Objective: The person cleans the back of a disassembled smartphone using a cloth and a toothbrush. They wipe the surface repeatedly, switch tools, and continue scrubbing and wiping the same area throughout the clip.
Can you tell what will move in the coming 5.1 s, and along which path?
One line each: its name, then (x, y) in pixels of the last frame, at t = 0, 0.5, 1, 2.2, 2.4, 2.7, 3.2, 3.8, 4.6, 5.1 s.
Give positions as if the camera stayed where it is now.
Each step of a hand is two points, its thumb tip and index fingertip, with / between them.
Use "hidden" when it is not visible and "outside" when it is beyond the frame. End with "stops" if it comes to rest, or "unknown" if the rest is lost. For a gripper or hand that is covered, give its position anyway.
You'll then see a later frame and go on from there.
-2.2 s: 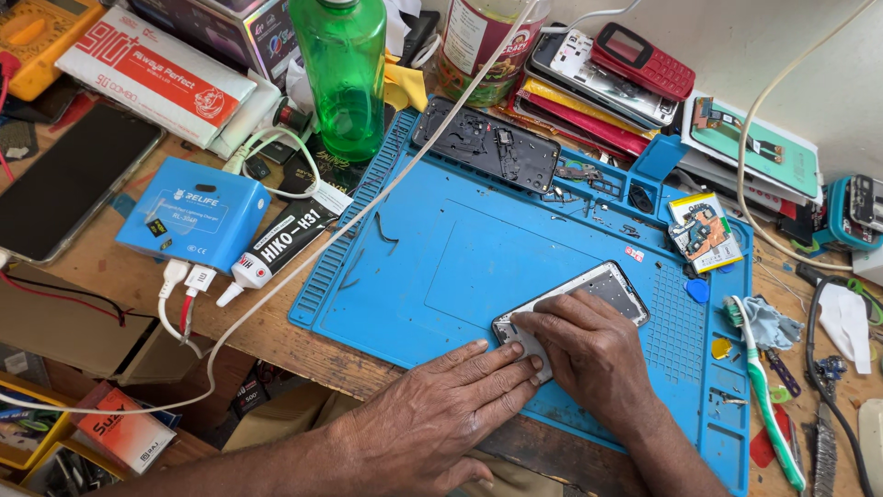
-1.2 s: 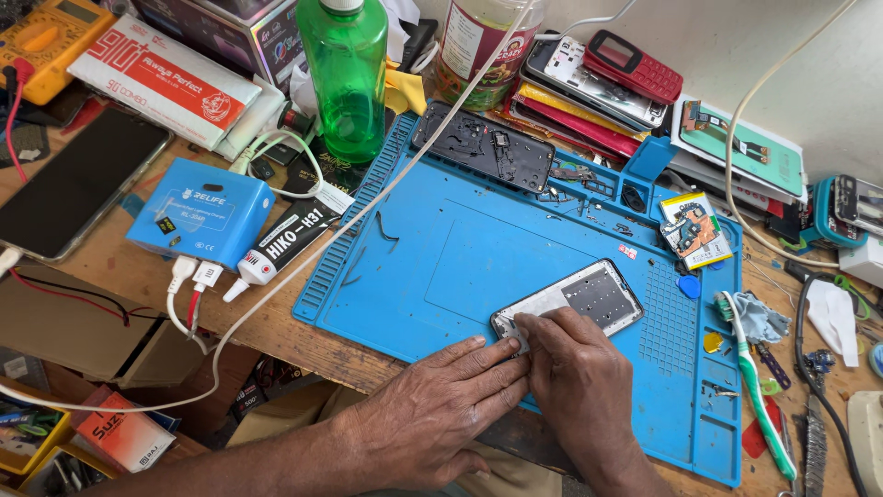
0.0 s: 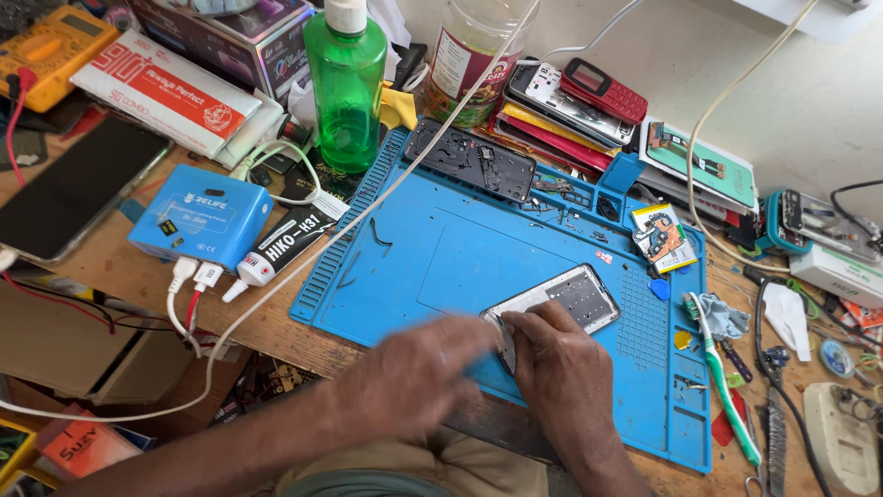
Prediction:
silver and black smartphone frame: (550, 316) (570, 305) stops
thin metal scraper tool: hidden hidden (577, 359) (577, 357) (577, 354) (576, 356) (583, 346) (590, 342) stops
left hand: (475, 397)/(499, 331) (486, 362)/(515, 301) (490, 356)/(564, 264) stops
right hand: (517, 329)/(509, 317) (535, 347)/(526, 333) (530, 346)/(532, 335) (530, 342)/(529, 331) (531, 340)/(531, 331) (536, 334)/(537, 328) (540, 326)/(542, 317) stops

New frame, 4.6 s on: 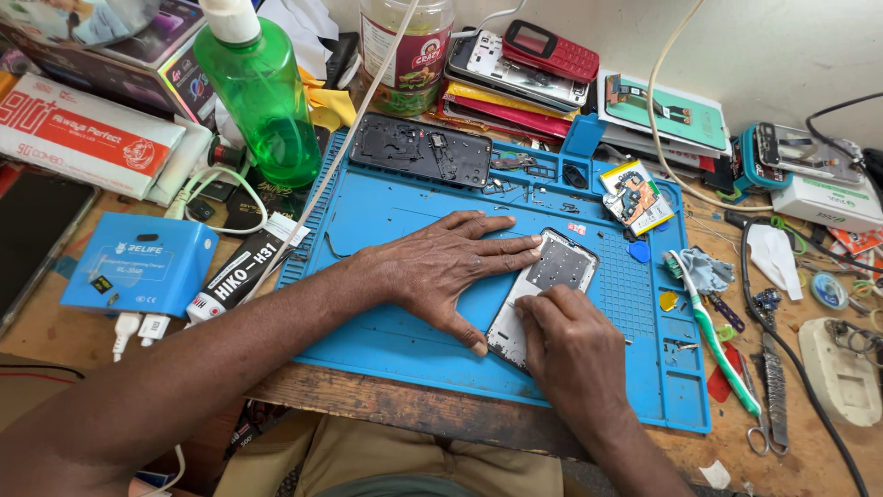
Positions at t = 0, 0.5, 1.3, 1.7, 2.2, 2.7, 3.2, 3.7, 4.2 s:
thin metal scraper tool: (574, 323) (573, 328) (574, 304) (572, 306) (574, 296) (556, 352) (568, 328) hidden hidden
left hand: (474, 364)/(536, 256) (476, 366)/(537, 256) (476, 368)/(537, 261) (475, 367)/(537, 262) (475, 366)/(538, 262) (473, 366)/(537, 257) (473, 370)/(540, 248) (474, 370)/(539, 239) (459, 369)/(542, 230)
right hand: (522, 321)/(521, 314) (520, 325)/(520, 316) (525, 308)/(526, 303) (526, 310)/(524, 302) (528, 294)/(527, 286) (512, 341)/(503, 331) (521, 322)/(513, 313) (550, 273)/(548, 264) (539, 281)/(541, 275)

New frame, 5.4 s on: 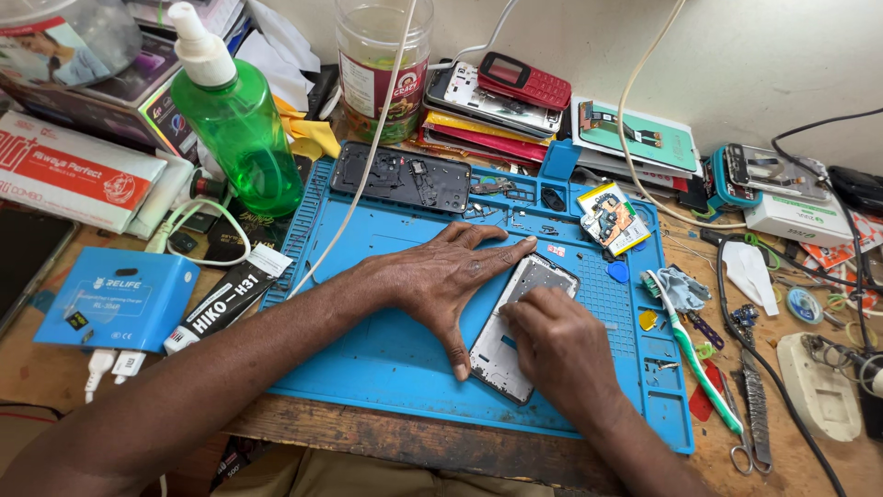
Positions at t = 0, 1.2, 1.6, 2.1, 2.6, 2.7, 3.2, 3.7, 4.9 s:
thin metal scraper tool: hidden (542, 312) hidden hidden hidden hidden (595, 261) hidden (587, 274)
left hand: (446, 386)/(527, 243) (449, 381)/(528, 241) (449, 382)/(530, 242) (448, 387)/(527, 247) (448, 389)/(526, 248) (448, 388)/(526, 248) (519, 420)/(558, 324) (538, 408)/(548, 316) (518, 404)/(546, 343)
right hand: (511, 317)/(508, 310) (493, 341)/(496, 336) (526, 281)/(531, 274) (529, 279)/(536, 275) (531, 271)/(540, 269) (537, 267)/(545, 264) (578, 267)/(572, 257) (530, 255)/(529, 247) (560, 273)/(558, 258)

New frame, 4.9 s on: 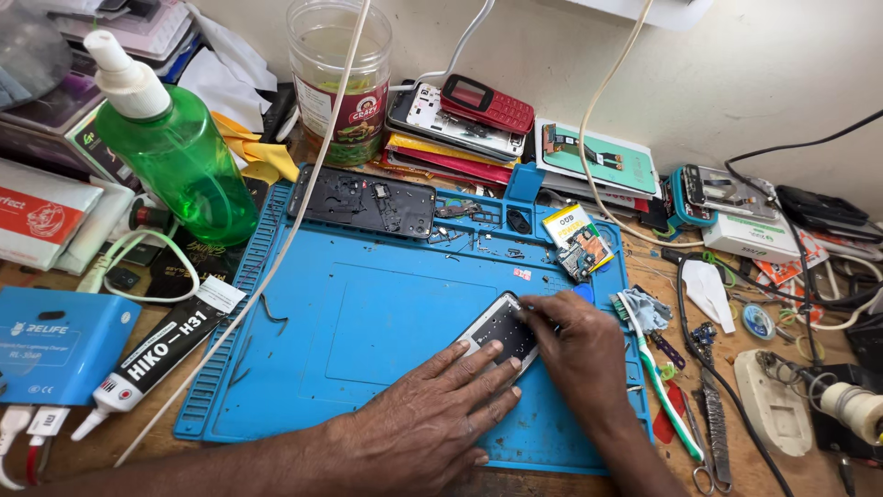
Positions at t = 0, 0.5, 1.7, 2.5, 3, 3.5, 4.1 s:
silver and black smartphone frame: (477, 359) (480, 360) (479, 362) (483, 364) (488, 382) (469, 364) (465, 360)
thin metal scraper tool: (555, 315) hidden hidden hidden (594, 387) (546, 353) (540, 348)
left hand: (482, 461)/(512, 392) (487, 452)/(515, 385) (486, 452)/(516, 385) (485, 454)/(515, 389) (482, 491)/(507, 415) (477, 487)/(495, 400) (475, 483)/(493, 395)
right hand: (527, 313)/(525, 297) (528, 325)/(520, 306) (530, 331)/(512, 308) (536, 322)/(525, 303) (578, 370)/(590, 333) (506, 337)/(500, 321) (497, 332)/(491, 319)

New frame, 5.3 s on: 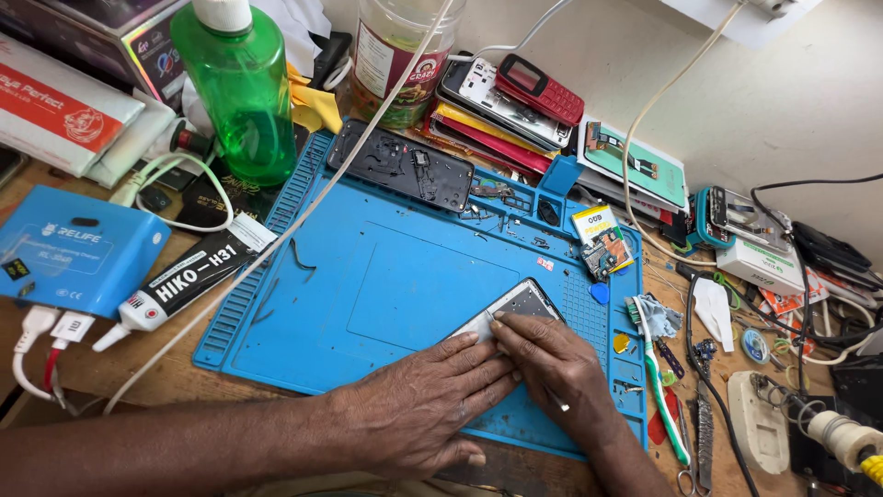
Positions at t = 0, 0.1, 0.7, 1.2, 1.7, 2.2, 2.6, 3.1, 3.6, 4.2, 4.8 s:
thin metal scraper tool: (535, 370) (558, 358) (597, 328) (582, 340) (596, 289) (549, 314) (528, 310) (464, 350) (434, 361) (614, 425) (576, 393)
small blue-grey cloth: (658, 318) (658, 318) (658, 318) (658, 318) (658, 318) (658, 318) (658, 318) (658, 318) (658, 318) (658, 318) (732, 316)
left hand: (486, 461)/(513, 373) (485, 463)/(514, 375) (486, 467)/(517, 377) (487, 466)/(518, 378) (487, 472)/(518, 380) (486, 471)/(518, 376) (482, 483)/(509, 374) outside/(502, 376) outside/(497, 390) (473, 448)/(479, 371) (443, 436)/(482, 363)
right hand: (513, 353)/(499, 323) (526, 339)/(512, 310) (543, 308)/(534, 294) (543, 303)/(534, 304) (548, 287)/(544, 283) (524, 297)/(522, 292) (506, 305)/(506, 300) (479, 309)/(476, 302) (469, 333)/(463, 324) (589, 382)/(586, 375) (742, 319)/(743, 314)

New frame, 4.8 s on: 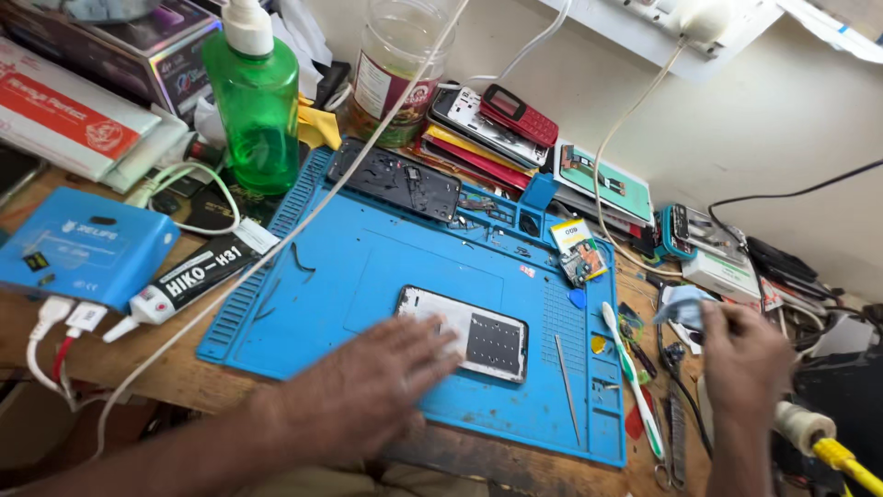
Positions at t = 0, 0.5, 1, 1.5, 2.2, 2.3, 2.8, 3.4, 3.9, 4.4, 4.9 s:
silver and black smartphone frame: (461, 334) (440, 324) (439, 325) (435, 319) (433, 319) (432, 323) (432, 318) (432, 318) (440, 315) (436, 325) (441, 334)
small blue-grey cloth: (684, 309) (506, 316) (423, 288) (478, 304) (464, 303) (418, 296) (441, 297) (442, 303) (501, 308) (452, 315) (420, 307)
left hand: (418, 420)/(455, 351) (428, 420)/(451, 350) (435, 437)/(455, 351) (430, 436)/(449, 347) (432, 441)/(449, 344) (427, 444)/(450, 350) (429, 444)/(450, 344) (431, 448)/(449, 342) (431, 442)/(450, 343) (389, 359)/(387, 245) (388, 360)/(374, 227)
right hand: (693, 312)/(695, 308) (504, 310)/(501, 300) (420, 286)/(419, 279) (478, 298)/(475, 292) (467, 296)/(464, 290) (424, 285)/(424, 279) (438, 289)/(439, 283) (451, 292)/(452, 285) (502, 302)/(505, 298) (461, 310)/(455, 294) (427, 306)/(410, 294)

